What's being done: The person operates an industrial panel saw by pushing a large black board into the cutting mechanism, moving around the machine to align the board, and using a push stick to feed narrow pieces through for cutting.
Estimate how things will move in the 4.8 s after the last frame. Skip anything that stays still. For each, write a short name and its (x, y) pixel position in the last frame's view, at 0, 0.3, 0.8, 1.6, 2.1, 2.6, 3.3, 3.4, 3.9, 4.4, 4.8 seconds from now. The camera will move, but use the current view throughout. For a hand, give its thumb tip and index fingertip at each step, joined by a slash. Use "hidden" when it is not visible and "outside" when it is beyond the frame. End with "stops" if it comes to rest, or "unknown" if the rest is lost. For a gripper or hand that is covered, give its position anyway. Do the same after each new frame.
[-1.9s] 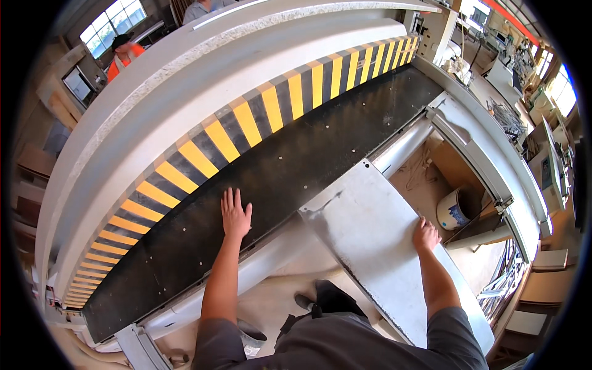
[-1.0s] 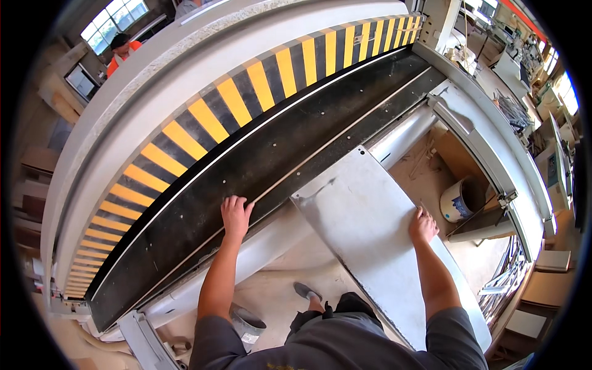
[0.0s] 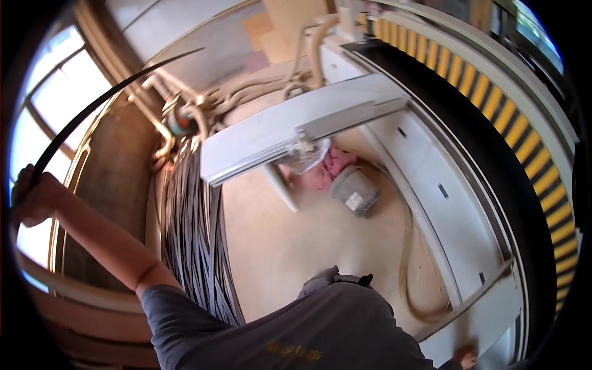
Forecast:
thin black offcut strip: (46, 157) (83, 235) (175, 231) hidden hidden hidden hidden hidden hidden hidden hidden
large black board: (486, 159) (486, 159) (486, 159) (483, 193) (479, 193) (478, 183) stops
right hand: (470, 344)/(478, 346) (463, 319)/(473, 318) (471, 311)/(481, 311) (498, 346)/(496, 344) (494, 354)/(488, 350) (494, 353)/(487, 352) (493, 353)/(486, 354) (493, 353)/(486, 353) (495, 352)/(487, 353) (498, 353)/(491, 353) unknown

